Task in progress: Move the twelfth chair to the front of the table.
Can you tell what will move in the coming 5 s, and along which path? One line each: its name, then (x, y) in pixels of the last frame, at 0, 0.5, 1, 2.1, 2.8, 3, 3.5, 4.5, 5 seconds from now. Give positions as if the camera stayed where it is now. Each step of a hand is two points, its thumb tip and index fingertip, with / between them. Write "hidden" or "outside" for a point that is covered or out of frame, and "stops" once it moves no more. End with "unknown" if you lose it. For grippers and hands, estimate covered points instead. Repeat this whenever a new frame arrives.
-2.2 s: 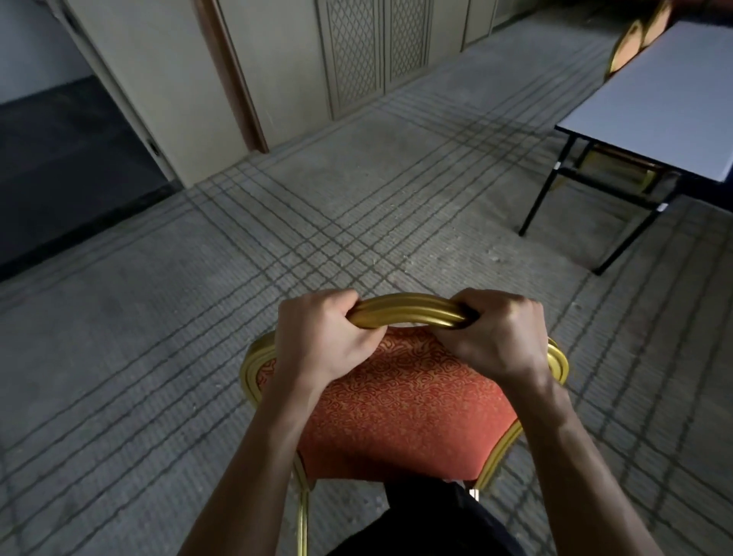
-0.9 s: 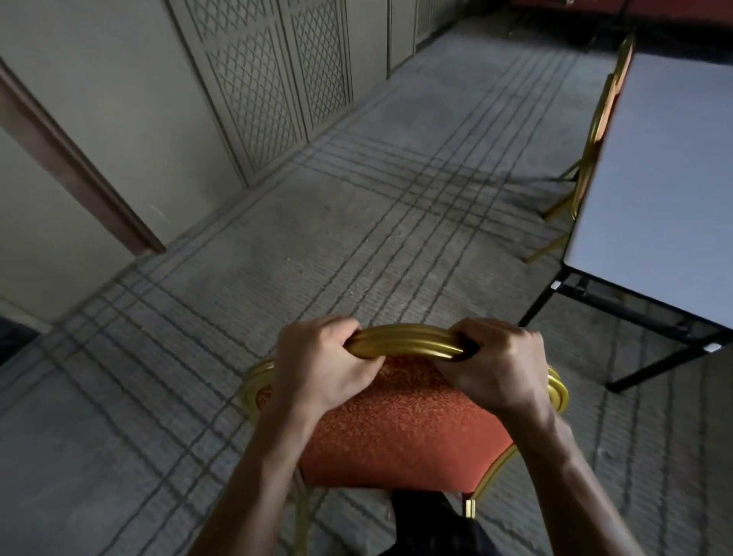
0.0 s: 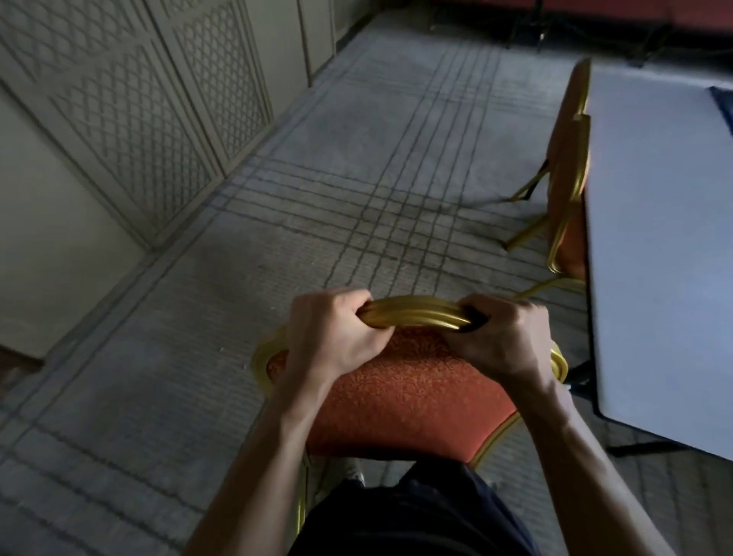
red padded chair with gold frame: (407, 390) (464, 235) (508, 179) (601, 171) (652, 180) (670, 185) (655, 196) (600, 195) (541, 196)
left hand: (387, 318)/(358, 321) (463, 184)/(441, 184) (513, 146)/(499, 141) (642, 149)/(636, 142) (706, 165)/(702, 162) (727, 168)/(719, 167) (695, 188)/(692, 181) (642, 187)/(642, 182) (558, 188)/(567, 191)
right hand: (446, 320)/(461, 321) (502, 192)/(516, 200) (547, 161)/(563, 163) (656, 172)/(662, 182) (709, 192)/(712, 205) outside (700, 207)/(702, 224) (647, 204)/(652, 215) (561, 192)/(568, 205)

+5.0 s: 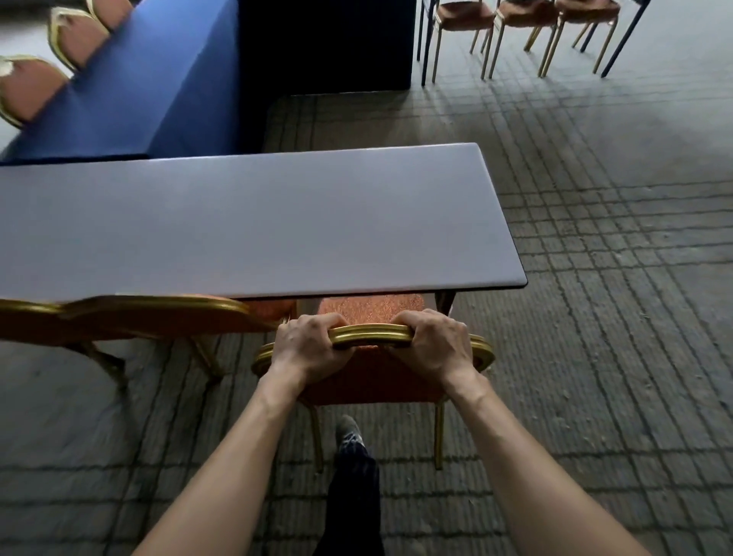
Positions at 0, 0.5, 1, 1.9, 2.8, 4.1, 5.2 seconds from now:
red padded chair with gold frame: (372, 361) (379, 453) (376, 513) (370, 491) (359, 376) (350, 297) (337, 330)
left hand: (356, 338)/(348, 325) (362, 501)/(362, 456) outside/(355, 526) (336, 506)/(351, 507) (337, 384)/(346, 384) (324, 288)/(328, 288) (207, 339)/(227, 344)
right hand: (380, 335)/(390, 324) (387, 495)/(383, 465) outside/(403, 516) (408, 502)/(395, 499) (397, 377)/(386, 381) (375, 280)/(370, 288) (281, 321)/(287, 338)

